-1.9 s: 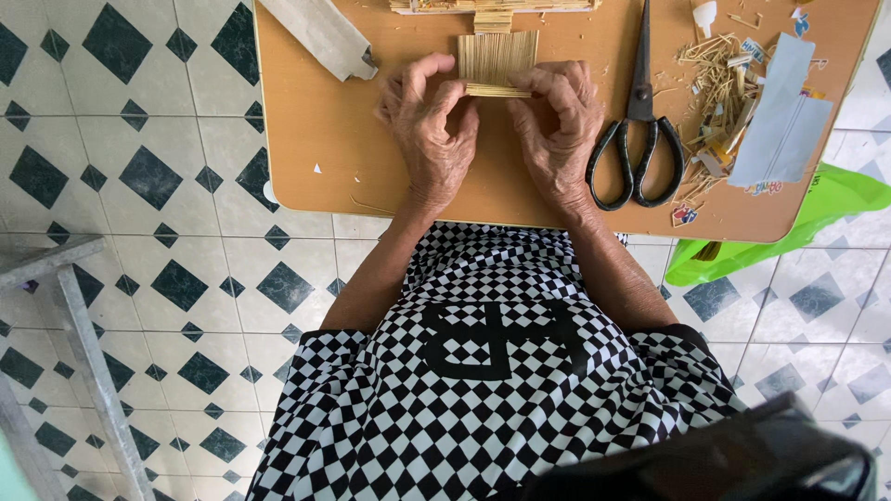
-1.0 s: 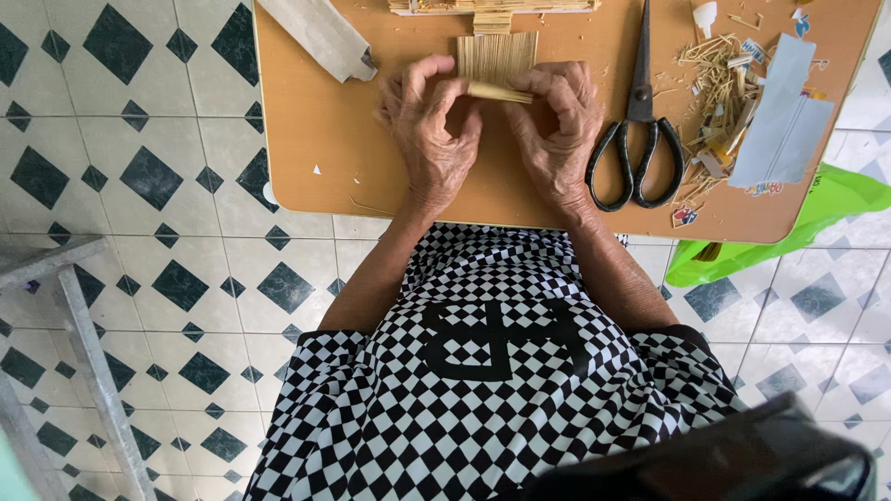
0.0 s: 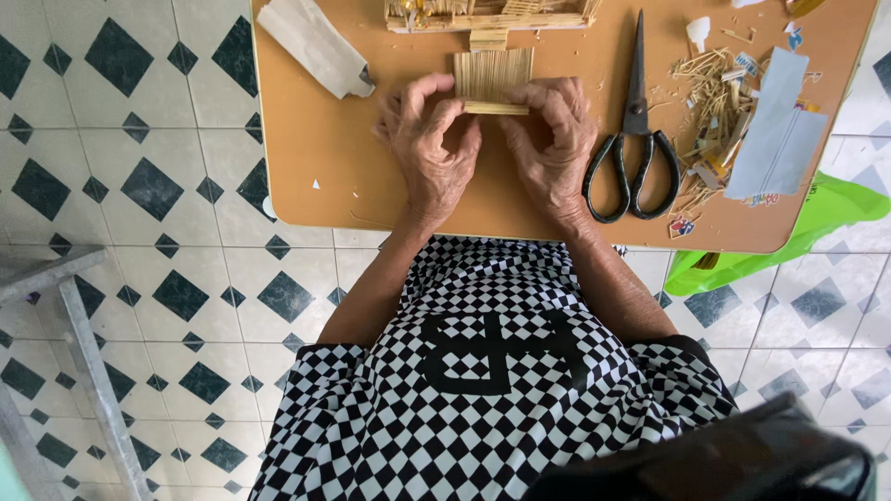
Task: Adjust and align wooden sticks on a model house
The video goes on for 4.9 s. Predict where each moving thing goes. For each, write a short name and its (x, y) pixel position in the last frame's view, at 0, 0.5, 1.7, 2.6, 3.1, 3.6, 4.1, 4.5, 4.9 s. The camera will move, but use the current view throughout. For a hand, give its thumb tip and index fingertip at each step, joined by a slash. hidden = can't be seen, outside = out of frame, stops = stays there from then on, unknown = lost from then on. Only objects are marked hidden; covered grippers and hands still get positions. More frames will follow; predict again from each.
right hand: (500, 109)/(509, 92) (504, 109)/(511, 96) (492, 127)/(512, 97) (537, 116)/(529, 101) (522, 118)/(510, 109) (513, 114)/(505, 111) (522, 114)/(506, 111) (520, 122)/(508, 110) (510, 119)/(510, 107)

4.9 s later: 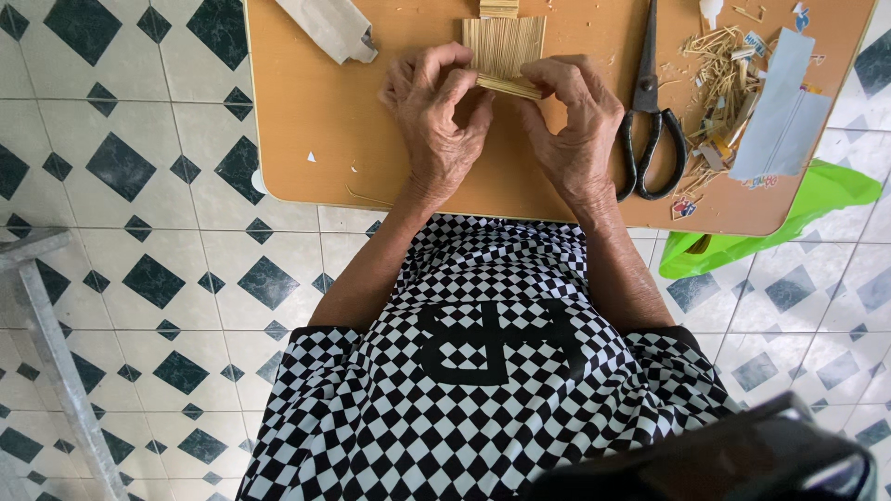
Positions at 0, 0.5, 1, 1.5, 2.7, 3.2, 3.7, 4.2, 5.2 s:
left hand: (486, 91)/(478, 87) (487, 93)/(479, 86) (482, 92)/(484, 74) (494, 89)/(487, 71) (486, 92)/(480, 92) (491, 92)/(479, 91) (489, 92)/(484, 87) stops

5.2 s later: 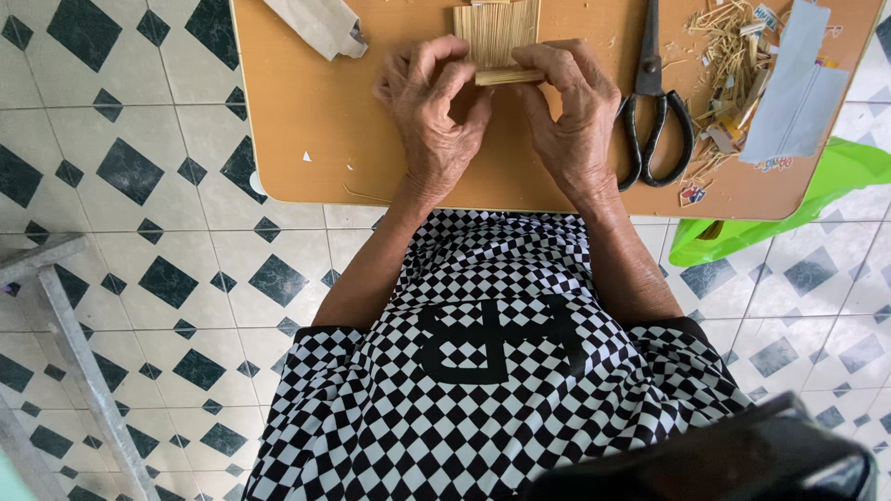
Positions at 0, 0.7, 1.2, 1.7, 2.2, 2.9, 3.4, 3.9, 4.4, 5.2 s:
long strip of wooden sticks: (510, 75) (528, 77) (555, 105) (530, 99) (494, 88) (499, 66) (496, 61) (501, 59) stops
short wooden stick piece: hidden hidden (545, 142) (555, 123) (603, 90) (543, 63) hidden hidden hidden hidden
left hand: (485, 82)/(478, 77) (504, 84)/(499, 88) (542, 142)/(531, 137) (533, 138)/(523, 127) (497, 127)/(489, 111) (484, 81)/(476, 73) (485, 75)/(479, 67) (486, 70)/(482, 65) stops
right hand: (524, 78)/(518, 59) (525, 76)/(521, 66) (535, 112)/(558, 64) (554, 127)/(550, 111) (602, 87)/(600, 81) (526, 66)/(540, 65) (517, 58)/(532, 64) (514, 55)/(527, 55) (519, 53)/(530, 55) (525, 47)/(534, 59)

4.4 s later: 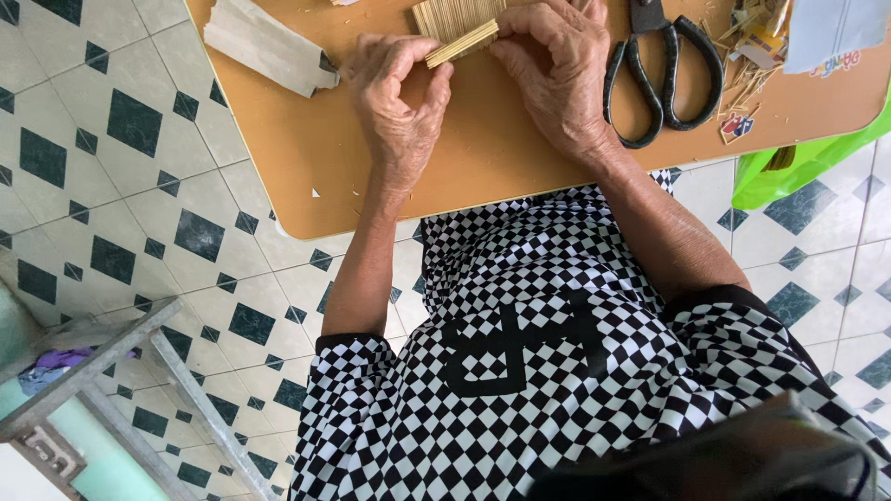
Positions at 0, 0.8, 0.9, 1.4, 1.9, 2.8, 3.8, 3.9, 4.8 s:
long strip of wooden sticks: (462, 43) (466, 46) (466, 48) (464, 47) (464, 51) (422, 67) (464, 69) stops
left hand: (444, 58)/(441, 55) (450, 59)/(443, 55) (449, 61)/(444, 54) (447, 61)/(444, 55) (448, 62)/(443, 55) (415, 87)/(404, 89) (457, 82)/(454, 78) (455, 82)/(452, 77) (474, 74)/(461, 65)
right hand: (484, 34)/(495, 33) (484, 27)/(497, 36) (485, 28)/(496, 38) (480, 38)/(496, 35) (479, 49)/(495, 22) (468, 46)/(490, 57) (494, 74)/(480, 44) (496, 57)/(479, 45) (471, 64)/(468, 47)

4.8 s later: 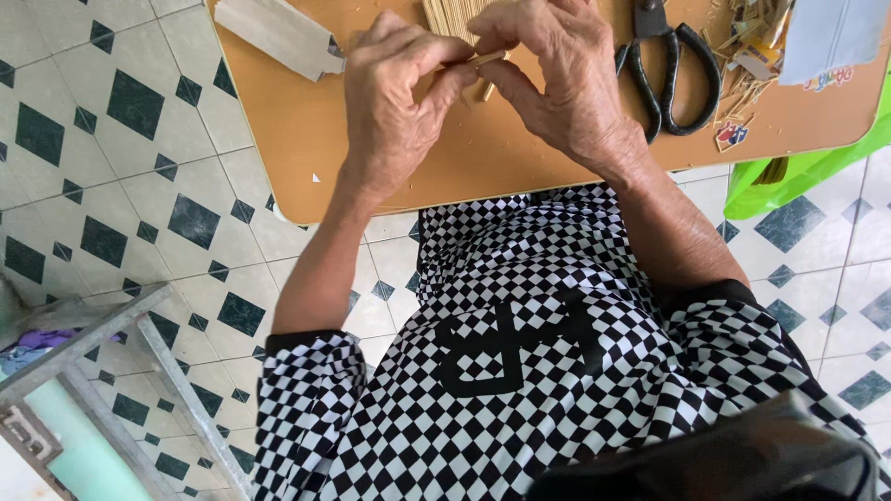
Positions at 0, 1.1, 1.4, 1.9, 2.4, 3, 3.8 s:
long strip of wooden sticks: (476, 60) (482, 41) (486, 38) (488, 39) (486, 40) (489, 32) (485, 32)
left hand: (483, 61)/(471, 52) (465, 54)/(462, 54) (472, 49)/(468, 53) (473, 54)/(469, 53) (473, 56)/(465, 53) (473, 45)/(466, 48) (476, 41)/(466, 39)
right hand: (481, 51)/(479, 33) (524, 49)/(524, 46) (503, 42)/(514, 13) (504, 37)/(504, 22) (502, 42)/(500, 20) (505, 37)/(502, 19) (494, 33)/(502, 26)

